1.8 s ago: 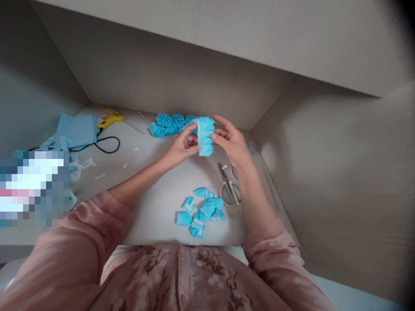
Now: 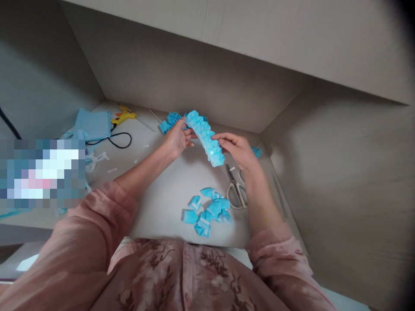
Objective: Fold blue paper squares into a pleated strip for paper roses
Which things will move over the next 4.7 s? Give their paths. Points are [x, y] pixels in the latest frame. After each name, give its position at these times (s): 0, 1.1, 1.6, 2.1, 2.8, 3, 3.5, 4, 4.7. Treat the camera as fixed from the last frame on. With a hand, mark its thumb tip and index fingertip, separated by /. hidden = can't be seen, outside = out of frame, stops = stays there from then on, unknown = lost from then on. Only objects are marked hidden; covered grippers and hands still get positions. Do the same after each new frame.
blue pleated petal strip: [206, 136] [210, 129] [209, 129] [207, 131] [205, 131] [206, 132] [207, 139] [211, 142] [215, 143]
left hand: [189, 114]/[195, 123] [203, 132]/[202, 127] [205, 134]/[204, 130] [206, 134]/[208, 128] [204, 131]/[205, 130] [203, 132]/[206, 128] [202, 136]/[206, 130] [207, 140]/[211, 140] [212, 141]/[211, 145]
right hand: [217, 140]/[212, 139] [219, 137]/[218, 139] [221, 134]/[218, 136] [218, 136]/[216, 139] [218, 137]/[215, 139] [224, 131]/[218, 130] [216, 148]/[217, 146] [217, 141]/[217, 139] [218, 136]/[221, 128]

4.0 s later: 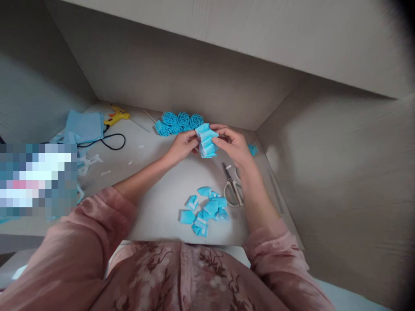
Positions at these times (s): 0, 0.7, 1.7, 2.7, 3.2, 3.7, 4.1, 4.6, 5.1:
blue pleated petal strip: [206, 141] [210, 141] [208, 143] [211, 131] [205, 136] [201, 134] [200, 134] [199, 142] [212, 128]
left hand: [203, 139]/[206, 139] [207, 140]/[206, 144] [207, 147]/[208, 122] [209, 139]/[202, 118] [205, 136]/[201, 134] [202, 131]/[201, 131] [199, 129]/[200, 127] [200, 133]/[201, 134] [204, 132]/[203, 125]
right hand: [212, 139]/[212, 138] [213, 134]/[216, 126] [208, 141]/[208, 126] [213, 133]/[220, 120] [211, 137]/[214, 132] [204, 140]/[202, 131] [201, 142]/[200, 125] [207, 148]/[198, 131] [215, 132]/[212, 127]

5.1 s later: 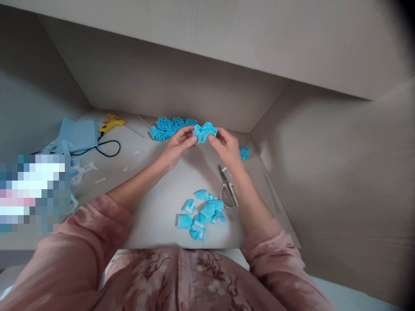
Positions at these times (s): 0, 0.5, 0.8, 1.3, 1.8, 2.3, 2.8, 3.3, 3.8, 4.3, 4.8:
blue pleated petal strip: [205, 132] [202, 137] [202, 139] [203, 136] [202, 133] [201, 135] [202, 136] [202, 136] [200, 139] [201, 140] [196, 135]
left hand: [197, 136]/[196, 129] [195, 137]/[193, 133] [195, 138]/[190, 136] [200, 150]/[199, 130] [197, 145]/[193, 120] [197, 143]/[192, 137] [197, 145]/[189, 142] [196, 143]/[191, 135] [190, 135]/[190, 133] [193, 140]/[196, 137] [196, 144]/[192, 133]
right hand: [207, 136]/[205, 131] [205, 142]/[202, 137] [203, 146]/[201, 139] [201, 145]/[206, 131] [205, 141]/[207, 123] [204, 144]/[204, 122] [203, 145]/[204, 123] [204, 144]/[204, 129] [201, 147]/[201, 139] [200, 147]/[204, 135] [206, 139]/[204, 129]

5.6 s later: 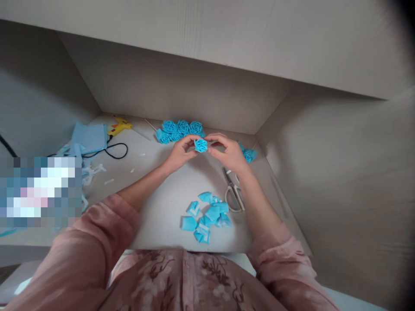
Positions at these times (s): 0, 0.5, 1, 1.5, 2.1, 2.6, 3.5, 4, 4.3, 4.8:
blue pleated petal strip: [201, 145] [199, 139] [201, 148] [199, 153] [206, 173] [190, 165] [191, 168] [191, 164] [195, 166] [192, 173]
left hand: [202, 151]/[201, 141] [201, 147]/[198, 133] [205, 154]/[203, 135] [200, 158]/[197, 142] [201, 181]/[202, 149] [181, 169]/[181, 150] [184, 163]/[183, 149] [186, 164]/[185, 160] [189, 164]/[184, 164] [177, 163]/[178, 154]
right hand: [207, 149]/[203, 141] [208, 145]/[206, 126] [207, 144]/[205, 126] [204, 151]/[203, 137] [207, 177]/[207, 156] [220, 160]/[219, 153] [191, 164]/[193, 163] [197, 168]/[197, 154] [199, 168]/[202, 153] [215, 157]/[214, 152]

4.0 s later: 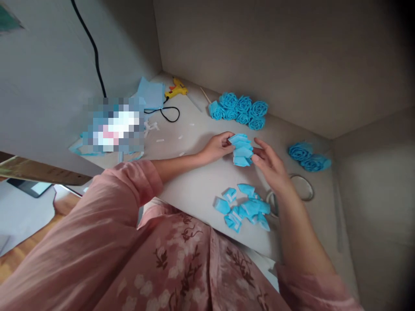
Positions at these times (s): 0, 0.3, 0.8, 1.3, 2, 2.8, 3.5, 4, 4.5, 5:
blue pleated petal strip: [242, 149] [246, 153] [238, 159] stops
left hand: [237, 148]/[236, 143] [242, 149]/[235, 147] [225, 144]/[229, 135] [226, 143]/[230, 145] [254, 159]/[246, 156] [240, 142]/[236, 146] [239, 133]/[238, 148] [241, 142]/[237, 150] [240, 139]/[235, 148] [237, 137]/[232, 146]
right hand: [251, 156]/[253, 140] [251, 158]/[257, 142] [274, 152]/[271, 145] [272, 156]/[262, 150] [251, 160]/[259, 132] unknown

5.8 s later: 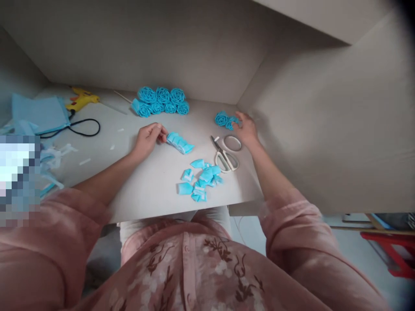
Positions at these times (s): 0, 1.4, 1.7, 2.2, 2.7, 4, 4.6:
blue pleated petal strip: [180, 143] [184, 142] [179, 132] [179, 131] [175, 134] [182, 127] [180, 130]
left hand: [163, 123]/[165, 135] [182, 140]/[176, 141] [175, 131]/[171, 133] [181, 138]/[178, 137] [178, 137]/[173, 135] [177, 133]/[171, 130] [180, 140]/[179, 138]
right hand: [232, 123]/[233, 114] [187, 133]/[186, 128] [187, 142]/[185, 120] [185, 140]/[185, 122] [185, 142]/[185, 119] [191, 133]/[193, 115] [185, 138]/[188, 118]

